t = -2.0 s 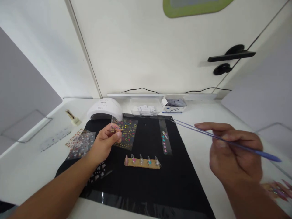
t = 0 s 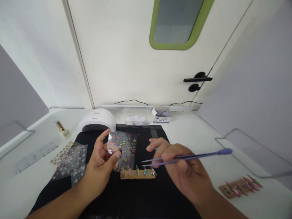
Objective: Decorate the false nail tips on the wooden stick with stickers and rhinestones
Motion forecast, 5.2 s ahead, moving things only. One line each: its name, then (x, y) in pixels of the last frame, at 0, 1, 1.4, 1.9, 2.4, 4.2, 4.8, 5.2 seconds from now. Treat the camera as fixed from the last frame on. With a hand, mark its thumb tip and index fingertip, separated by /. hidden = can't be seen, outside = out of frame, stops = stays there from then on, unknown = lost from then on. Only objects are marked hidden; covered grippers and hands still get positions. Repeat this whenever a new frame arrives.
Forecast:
purple tweezers: (187, 158) (173, 174) (172, 176) (168, 175) (169, 175) (162, 176) (160, 173) (161, 173)
clear sticker sheet with yellow and neon designs: (122, 151) (131, 164) (131, 167) (130, 169) (131, 172) (132, 176) (132, 174) (131, 173)
left hand: (120, 149)/(109, 131) (127, 170)/(126, 155) (128, 173)/(131, 161) (125, 166)/(127, 157) (125, 168)/(126, 155) (126, 170)/(131, 166) (126, 172)/(133, 167) (126, 172)/(133, 168)
right hand: (180, 163)/(162, 159) (161, 179)/(147, 168) (159, 181)/(146, 169) (160, 181)/(146, 168) (159, 186)/(145, 171) (158, 183)/(144, 176) (157, 182)/(144, 173) (160, 180)/(146, 175)

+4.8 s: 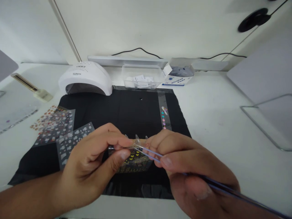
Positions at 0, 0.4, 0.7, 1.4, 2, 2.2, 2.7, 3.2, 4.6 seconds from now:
purple tweezers: (205, 179) (207, 178) (206, 177) (207, 177) (208, 176) (208, 177) (209, 175) (211, 172) (210, 169)
clear sticker sheet with yellow and neon designs: (133, 159) (133, 159) (133, 160) (132, 160) (131, 162) (131, 162) (130, 165) (128, 168) (128, 168)
left hand: (125, 150)/(135, 146) (125, 151)/(136, 148) (125, 151)/(134, 148) (125, 152)/(135, 148) (124, 148)/(134, 145) (125, 148)/(134, 146) (127, 147)/(133, 141) (126, 148)/(132, 140) (126, 146)/(133, 138)
right hand: (189, 189)/(162, 171) (199, 187)/(164, 173) (198, 189)/(164, 174) (192, 182)/(161, 166) (187, 180)/(159, 168) (190, 183)/(159, 167) (190, 183)/(162, 171) (185, 177)/(164, 163) (177, 168)/(158, 160)

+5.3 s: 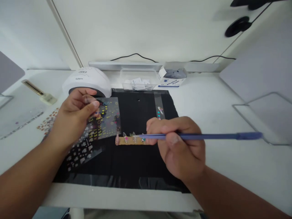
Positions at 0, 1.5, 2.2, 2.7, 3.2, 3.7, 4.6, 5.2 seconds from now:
purple tweezers: (198, 137) (181, 129) (151, 124) (151, 121) (149, 121) (149, 121) (150, 122) (152, 123)
left hand: (100, 102)/(95, 94) (116, 145)/(118, 135) (115, 142)/(113, 138) stops
right hand: (168, 130)/(161, 133) (156, 128)/(155, 129) (129, 126)/(127, 132) stops

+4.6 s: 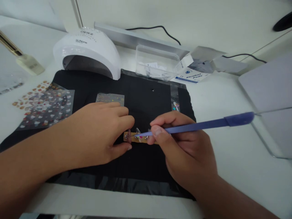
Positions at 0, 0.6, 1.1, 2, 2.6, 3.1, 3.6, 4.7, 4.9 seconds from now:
purple tweezers: (194, 127) (200, 130) (204, 135) (274, 123) (282, 123) (266, 123) (266, 123) hidden hidden
clear sticker sheet with yellow and neon designs: (109, 106) (109, 106) (109, 106) (109, 106) (109, 106) (113, 109) (112, 110) (162, 105) hidden
left hand: (126, 140)/(121, 136) (125, 140)/(122, 136) (126, 140)/(122, 136) (104, 101)/(103, 86) (110, 116)/(115, 92) (110, 114)/(114, 92) (110, 114)/(113, 97) (134, 107)/(127, 19) (153, 137)/(150, 66)
right hand: (152, 124)/(149, 131) (154, 126)/(151, 132) (152, 127)/(151, 132) (226, 108)/(225, 109) (230, 103)/(221, 108) (214, 107)/(212, 110) (214, 105)/(211, 108) unknown

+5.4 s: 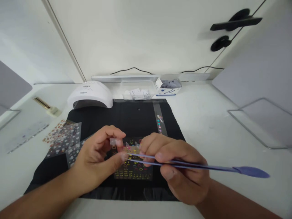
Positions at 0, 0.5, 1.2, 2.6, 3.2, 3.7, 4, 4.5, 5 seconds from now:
purple tweezers: (196, 166) (184, 166) (181, 166) (179, 162) (176, 159) (174, 157) (174, 156) (175, 155) (175, 153)
clear sticker sheet with yellow and neon designs: (133, 159) (132, 162) (131, 156) (130, 155) (130, 156) (130, 157) (130, 156) (129, 161) (125, 169)
left hand: (125, 153)/(125, 139) (124, 154)/(133, 144) (123, 152)/(131, 145) (126, 157)/(131, 154) (127, 159)/(132, 156) (128, 159)/(134, 155) (128, 160)/(135, 156) (126, 156)/(130, 151) (126, 155)/(130, 143)
right hand: (163, 170)/(157, 161) (165, 172)/(157, 158) (168, 170)/(159, 160) (172, 167)/(162, 159) (171, 165)/(160, 159) (173, 168)/(160, 160) (169, 163)/(158, 156) (168, 160)/(157, 153) (165, 156)/(155, 150)

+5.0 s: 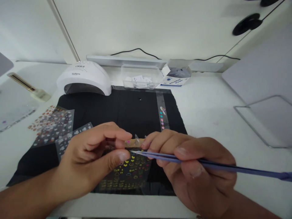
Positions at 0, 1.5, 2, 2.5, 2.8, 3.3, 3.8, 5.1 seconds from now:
purple tweezers: (210, 165) hidden (192, 130) (182, 125) (178, 124) (176, 122) (175, 122) (168, 118)
clear sticker sheet with yellow and neon designs: (126, 170) (98, 117) (103, 118) stops
left hand: (127, 152)/(135, 140) (101, 105)/(97, 98) (114, 119)/(112, 107) (137, 147)/(134, 138) (137, 147)/(134, 138) (137, 144)/(135, 139) (137, 146)/(134, 140) (135, 143)/(134, 140)
right hand: (187, 164)/(177, 156) (217, 143)/(215, 147) (164, 130)/(163, 131) (157, 127)/(155, 129) (155, 127)/(153, 129) (154, 125)/(152, 128) (153, 124)/(152, 127) (150, 121)/(150, 124)

